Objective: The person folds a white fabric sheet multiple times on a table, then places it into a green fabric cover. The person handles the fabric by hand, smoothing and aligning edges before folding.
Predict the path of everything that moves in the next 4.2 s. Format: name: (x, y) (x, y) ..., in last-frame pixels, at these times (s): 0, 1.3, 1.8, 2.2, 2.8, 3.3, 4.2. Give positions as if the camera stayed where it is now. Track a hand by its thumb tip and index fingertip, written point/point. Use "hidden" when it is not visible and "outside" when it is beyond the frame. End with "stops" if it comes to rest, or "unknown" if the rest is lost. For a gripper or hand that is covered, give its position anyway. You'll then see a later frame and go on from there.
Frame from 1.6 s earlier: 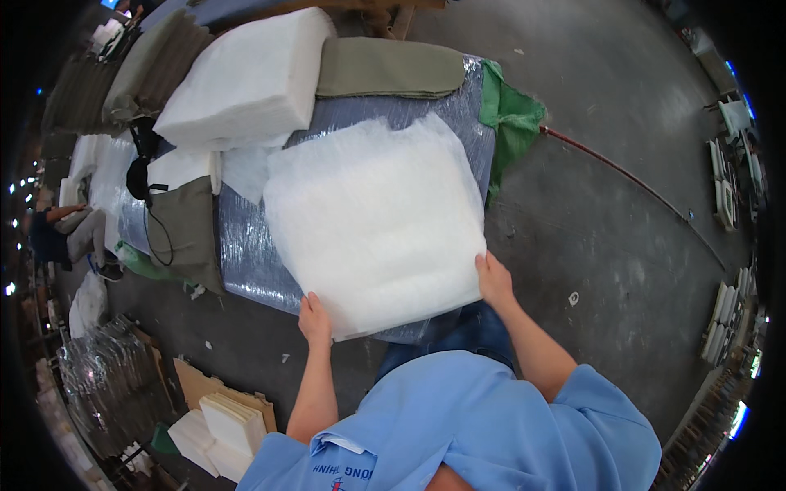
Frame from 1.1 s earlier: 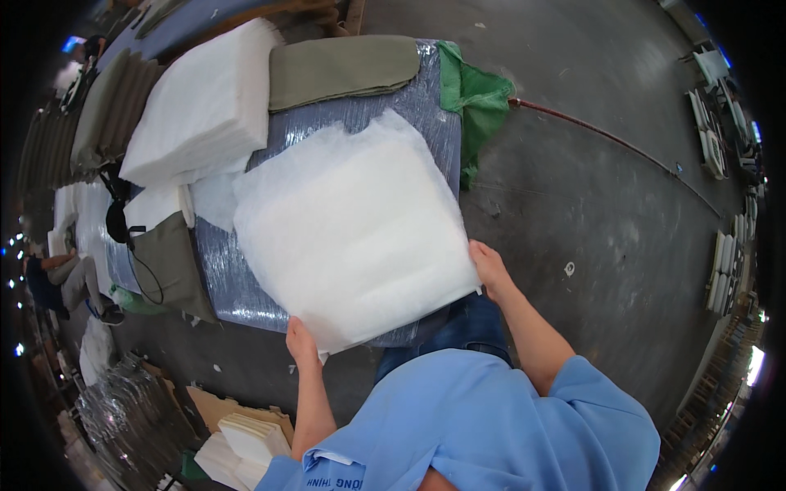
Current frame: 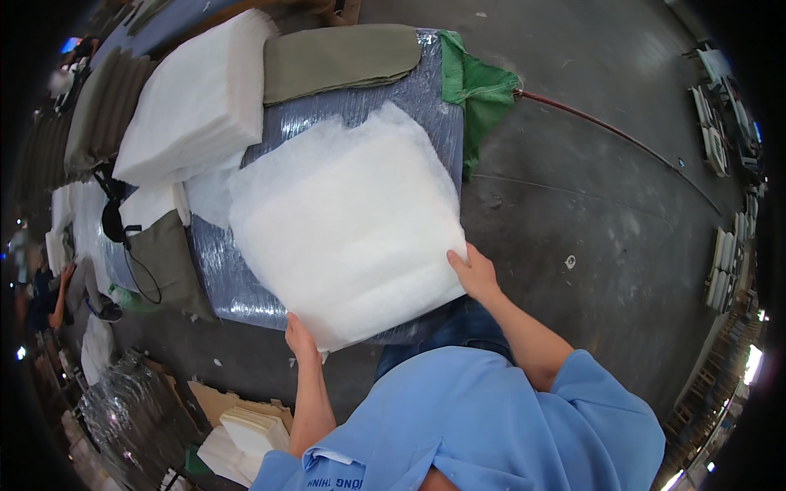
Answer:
left hand: (287, 311)/(300, 308) (267, 278)/(284, 278) (253, 280)/(259, 283) (264, 261)/(275, 261) (248, 263)/(261, 268) (261, 236)/(265, 241) (250, 257)/(261, 260)
right hand: (451, 251)/(457, 247) (423, 205)/(440, 203) (438, 188)/(463, 166) (406, 185)/(428, 171) (420, 166)/(448, 151) (393, 157)/(417, 145) (425, 145)/(429, 157)

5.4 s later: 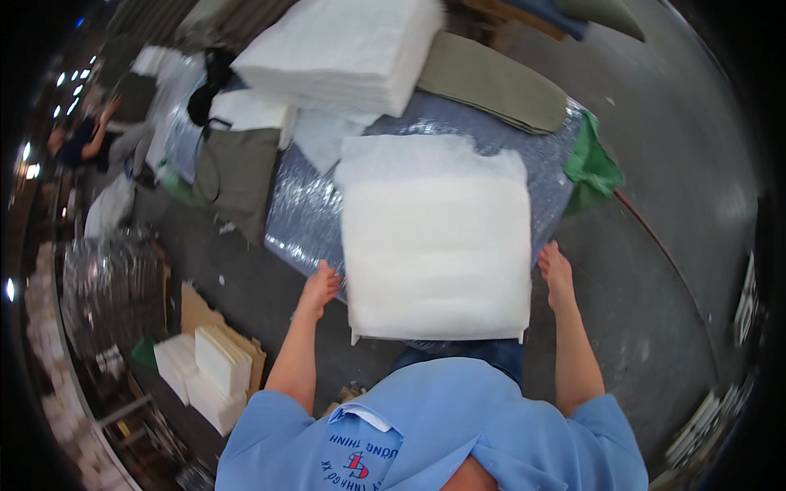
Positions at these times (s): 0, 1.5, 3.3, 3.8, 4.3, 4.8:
white batting sheet with foam pad: (436, 243) (438, 242) (333, 361) (328, 361) (339, 318) (345, 324)
left hand: (327, 258)/(339, 272) (351, 185)/(350, 199) (309, 358)/(312, 322) (306, 370)/(289, 341) (298, 327)/(253, 311) (318, 332)/(271, 308)
right hand: (545, 241)/(536, 248) (525, 200)/(523, 210) (413, 371)/(370, 330) (338, 336)/(314, 312) (342, 313)/(322, 292) (280, 303)/(290, 301)

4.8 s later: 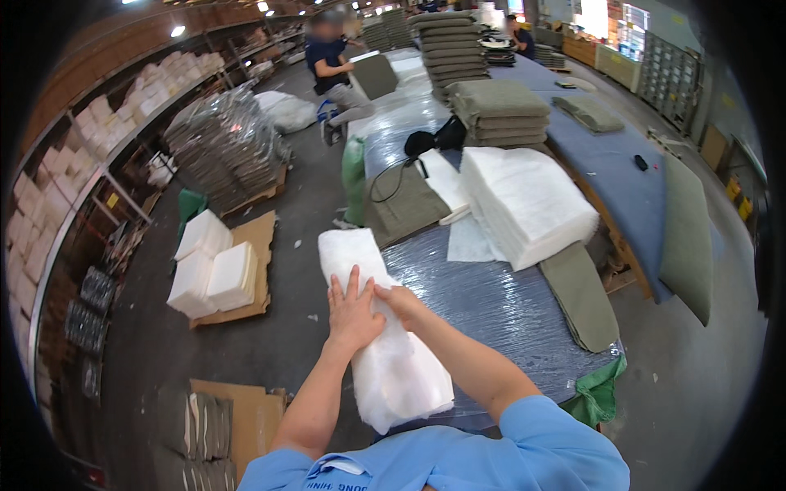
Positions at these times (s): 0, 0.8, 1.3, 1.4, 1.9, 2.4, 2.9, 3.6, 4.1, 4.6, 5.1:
white batting sheet with foam pad: (383, 334) (391, 320) (387, 328) (385, 324) (377, 330) (380, 327) (395, 327) (372, 338) (374, 330) (389, 326) (377, 334)
left hand: (379, 315)/(371, 278) (344, 246)/(349, 241) (356, 240)/(338, 223) (341, 253)/(322, 234) (389, 351)/(385, 324) (407, 398)/(399, 363) (367, 362)/(366, 329) (358, 303)/(320, 275) (373, 333)/(358, 296) (377, 326)/(369, 295) (370, 327)/(359, 293)
right hand: (374, 283)/(372, 291) (392, 287)/(391, 292) (389, 286)/(388, 296) (391, 287)/(392, 299) (380, 291)/(381, 305) (386, 286)/(386, 297) (398, 280)/(397, 290) (375, 294)/(380, 306) (374, 295)/(381, 308) (386, 310)/(394, 310) (377, 319)/(386, 334)

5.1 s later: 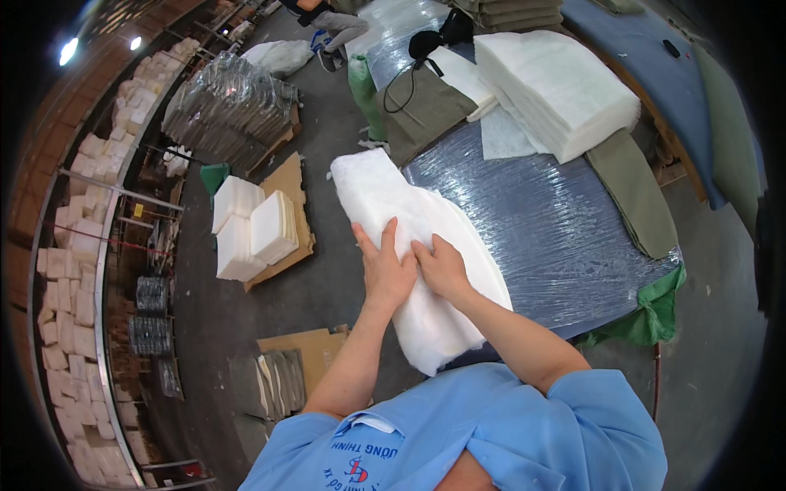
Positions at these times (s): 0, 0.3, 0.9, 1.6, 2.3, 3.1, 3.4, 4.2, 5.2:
white batting sheet with foam pad: (418, 260) (414, 262) (410, 262) (412, 260) (404, 271) (406, 272) (409, 269) (408, 270) (417, 268)
left hand: (408, 253)/(388, 218) (387, 245)/(349, 230) (394, 258)/(348, 236) (401, 252)/(352, 229) (386, 262)/(380, 242) (362, 238)/(332, 235) (376, 241)/(336, 231) (378, 245)/(340, 220) (366, 219)/(337, 199)
right hand: (414, 243)/(428, 257) (415, 252)/(430, 259) (417, 247)/(431, 253) (399, 226)/(414, 228) (397, 227)/(408, 236) (379, 229)/(396, 236) (383, 225)/(401, 235) (407, 186)/(410, 192) (413, 207)/(428, 214)

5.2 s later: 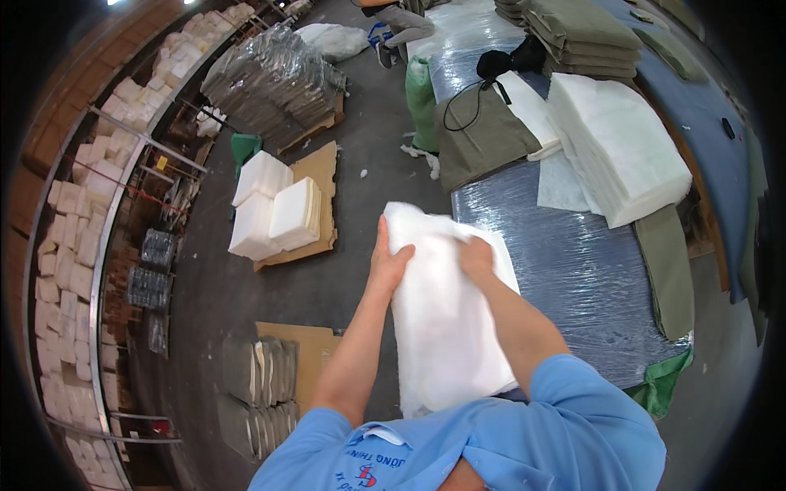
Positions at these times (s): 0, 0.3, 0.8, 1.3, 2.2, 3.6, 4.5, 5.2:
left hand: (408, 248)/(380, 218) (403, 253)/(376, 222) (407, 246)/(378, 216) (409, 244)/(378, 215) (419, 289)/(388, 252) (414, 330)/(393, 300) (430, 371)/(431, 339) (448, 389)/(430, 350)
right hand: (455, 240)/(467, 249) (492, 268)/(497, 260) (464, 250)/(472, 254) (444, 257)/(454, 260) (456, 275)/(464, 280) (462, 329)/(468, 325) (440, 413)/(458, 376) (453, 368)/(445, 359)

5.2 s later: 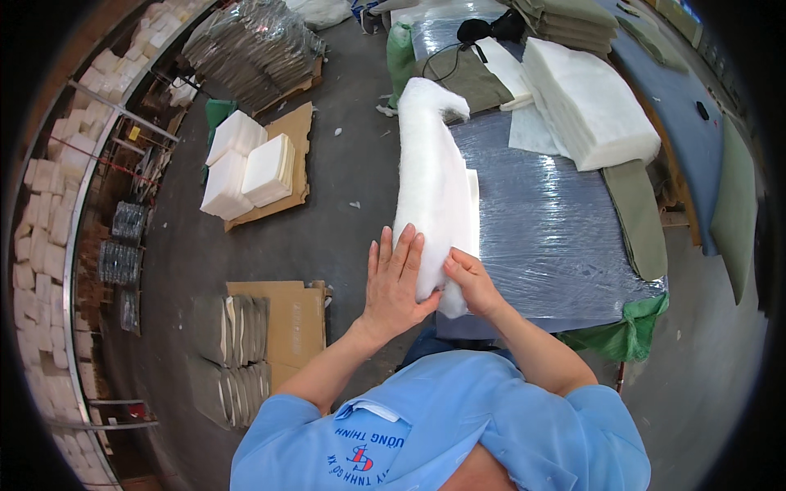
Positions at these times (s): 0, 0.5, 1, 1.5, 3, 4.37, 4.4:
white batting sheet with foam pad: (437, 200) (422, 195) (423, 198) (426, 203) (421, 212) stops
left hand: (435, 291)/(420, 235) (410, 284)/(413, 243) (412, 290)/(417, 245) (385, 244)/(388, 215) (407, 249)/(412, 227) (402, 270)/(394, 221) (390, 261)/(383, 216)
right hand: (441, 263)/(431, 259) (413, 253)/(414, 260) (438, 241)/(436, 246) (442, 236)/(437, 254) (409, 294)/(422, 278) (429, 254)/(433, 262) (432, 252)/(436, 260)

